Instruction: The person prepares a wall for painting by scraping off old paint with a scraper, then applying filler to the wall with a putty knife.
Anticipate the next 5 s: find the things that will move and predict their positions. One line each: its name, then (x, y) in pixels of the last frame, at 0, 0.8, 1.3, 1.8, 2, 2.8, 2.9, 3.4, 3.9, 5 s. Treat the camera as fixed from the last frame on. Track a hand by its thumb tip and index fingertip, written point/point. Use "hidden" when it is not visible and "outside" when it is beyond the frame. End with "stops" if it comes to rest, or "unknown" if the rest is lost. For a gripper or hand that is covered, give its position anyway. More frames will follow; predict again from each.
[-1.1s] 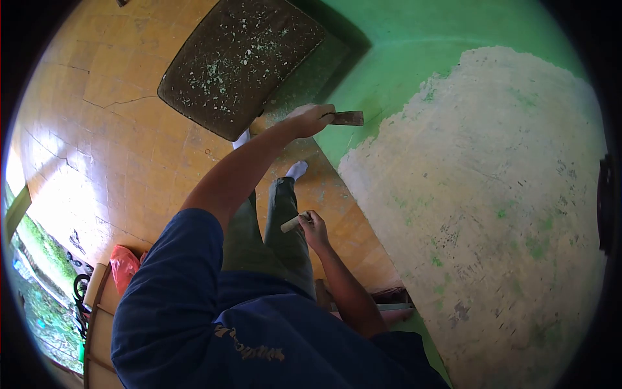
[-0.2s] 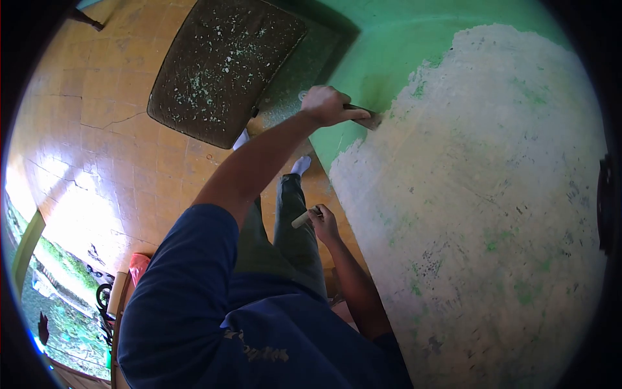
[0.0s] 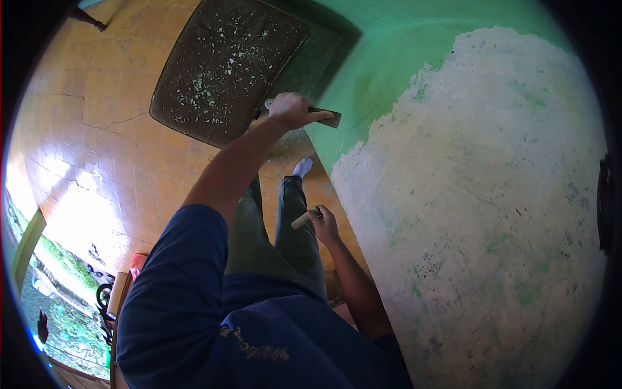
metal paint scraper: (313, 113) (325, 120) (321, 116) (323, 117) (343, 130) (328, 120) (343, 129) (362, 137) (349, 135) (353, 117)
putty knife with pale handle: (306, 217) (310, 215) (309, 211) (312, 209) (311, 208) (310, 209) (311, 208) (312, 207) stops
left hand: (333, 121)/(310, 114) (341, 129)/(317, 121) (338, 124)/(312, 118) (343, 127)/(319, 119) (359, 137)/(332, 131) (349, 130)/(320, 125) (358, 136)/(328, 129) (373, 144)/(349, 132) (364, 144)/(338, 136) (372, 123)/(344, 122)
right hand: (309, 211)/(311, 211) (313, 208)/(315, 208) (313, 205)/(315, 205) (317, 201)/(318, 202) (317, 201)/(318, 202) (314, 203)/(316, 204) (315, 202)/(317, 203) (316, 200)/(317, 202) stops

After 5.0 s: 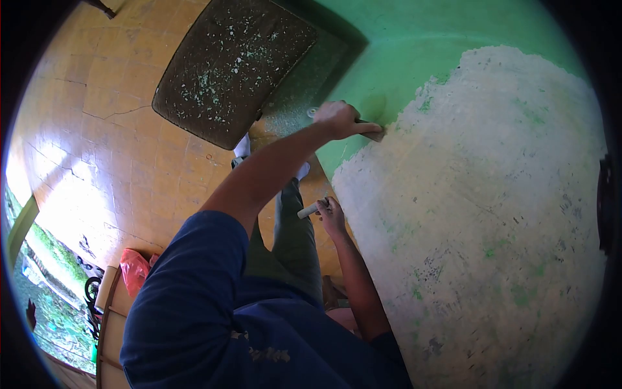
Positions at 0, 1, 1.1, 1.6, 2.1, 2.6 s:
metal paint scraper: (359, 124) (345, 126) (337, 122) (338, 122) (336, 118) (331, 117)
left hand: (377, 131)/(348, 129) (358, 138)/(335, 126) (351, 135)/(328, 123) (352, 137)/(330, 123) (352, 131)/(327, 118) (347, 130)/(324, 118)

